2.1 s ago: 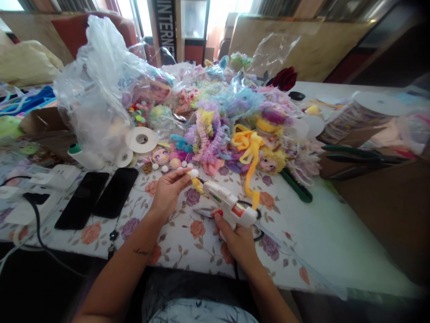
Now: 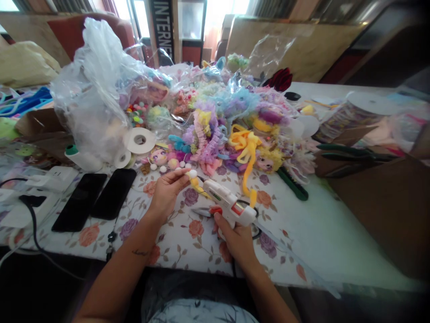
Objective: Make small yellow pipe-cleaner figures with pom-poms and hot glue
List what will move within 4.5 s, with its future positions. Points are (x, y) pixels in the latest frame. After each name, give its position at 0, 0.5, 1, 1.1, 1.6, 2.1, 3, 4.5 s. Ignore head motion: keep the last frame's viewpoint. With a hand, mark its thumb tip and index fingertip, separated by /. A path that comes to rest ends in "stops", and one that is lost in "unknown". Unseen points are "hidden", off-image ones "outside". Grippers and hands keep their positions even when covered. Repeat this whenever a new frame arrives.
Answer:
white hot glue gun: (230, 205) (357, 209) (350, 202) (352, 206) (349, 203) stops
yellow pipe cleaner with white pom-pom: (197, 185) (214, 196) (214, 197) (215, 196) (201, 189) (201, 191) (203, 194) (207, 197)
left hand: (191, 175)/(189, 169) (192, 178)/(190, 171) (193, 179)/(191, 172) (194, 179)/(191, 172) (196, 179)/(194, 172) (195, 181)/(195, 173) (195, 181)/(198, 174) (196, 185)/(204, 179)
right hand: (214, 210)/(211, 211) (324, 207)/(319, 209) (331, 208)/(333, 216) (329, 219)/(337, 234) (205, 187)/(207, 180) (200, 190)/(200, 187) (201, 189)/(199, 186) (205, 188)/(202, 188)

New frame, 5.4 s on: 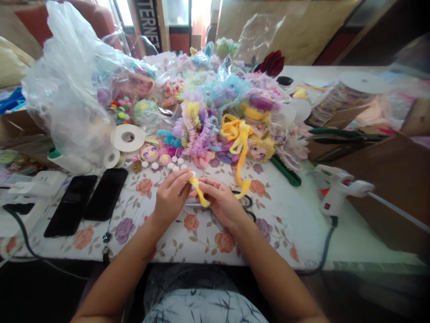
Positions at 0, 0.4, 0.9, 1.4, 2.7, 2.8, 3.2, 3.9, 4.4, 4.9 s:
left hand: (189, 181)/(194, 175) (187, 180)/(195, 175) (187, 181)/(195, 175) (188, 184)/(197, 178) (197, 181)/(201, 186) (198, 182)/(200, 187) (200, 188)/(201, 186) (195, 184)/(201, 180) (197, 188)/(201, 180) (196, 184)/(200, 183)
right hand: (197, 183)/(193, 184) (197, 182)/(198, 187) (200, 186)/(194, 179) (201, 184)/(197, 184) (201, 186)/(206, 190) stops

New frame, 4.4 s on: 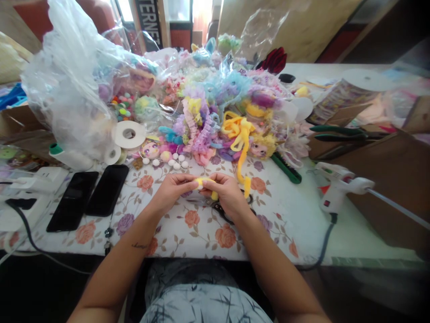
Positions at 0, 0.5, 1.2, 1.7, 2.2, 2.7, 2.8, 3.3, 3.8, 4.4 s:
left hand: (199, 184)/(202, 177) (198, 180)/(201, 179) (191, 172)/(201, 174) (198, 182)/(200, 177) (192, 173)/(198, 171) (199, 181)/(197, 173) (199, 181)/(198, 173) (197, 177)/(202, 173) (210, 182)/(207, 174) (203, 183)/(200, 177)
right hand: (201, 181)/(207, 184) (200, 181)/(206, 185) (202, 180)/(207, 183) (202, 179)/(207, 182) (203, 180)/(207, 182) (202, 183)/(203, 184) (203, 183)/(204, 184) (205, 182)/(209, 183) (210, 179)/(213, 182) (206, 195)/(200, 196)

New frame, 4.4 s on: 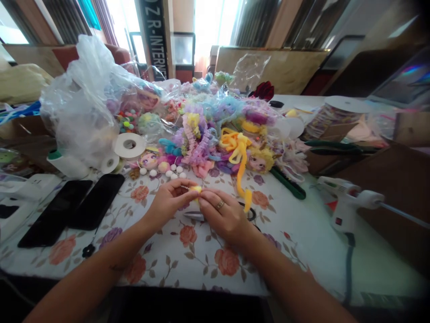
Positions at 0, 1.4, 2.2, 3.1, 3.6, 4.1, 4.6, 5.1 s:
white hot glue gun: (349, 198) (349, 198) (349, 198) (349, 198) (349, 198) (372, 201) (232, 217) (234, 217)
yellow pipe cleaner with white pom-pom: (198, 191) (199, 199) (200, 199) (196, 198) (207, 204) (204, 203) (188, 192) (189, 194)
left hand: (199, 191)/(197, 186) (194, 187)/(195, 181) (195, 187)/(201, 187) (190, 184)/(196, 180) (185, 182)/(190, 176) (186, 182)/(193, 181) (182, 178)/(191, 176) (184, 181)/(193, 179)
right hand: (202, 205)/(196, 205) (204, 202)/(199, 204) (205, 201)/(198, 201) (198, 204)/(199, 203) (358, 212)/(366, 210) (327, 203)/(329, 206) (212, 224)/(211, 225) (212, 224)/(214, 234)

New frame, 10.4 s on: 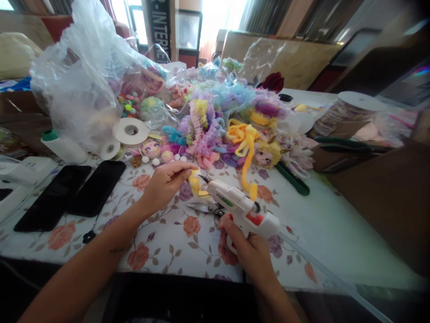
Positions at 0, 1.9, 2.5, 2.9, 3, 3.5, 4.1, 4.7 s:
white hot glue gun: (245, 211) (357, 199) stops
yellow pipe cleaner with white pom-pom: (195, 185) (209, 194) (190, 183) (196, 181) (199, 183) (196, 180) (197, 181) (203, 187)
left hand: (191, 170)/(198, 169) (190, 169)/(194, 166) (183, 165)/(191, 162) (186, 170)/(195, 165) (187, 170)/(196, 166) (190, 174)/(200, 170) (191, 178)/(202, 174) (189, 182)/(204, 175)
right hand: (222, 215)/(220, 230) (339, 204)/(348, 223) (198, 181)/(207, 178) (196, 187)/(201, 179) (200, 188)/(200, 179) (204, 186)/(198, 185) (203, 187)/(199, 189) (203, 185)/(203, 190)

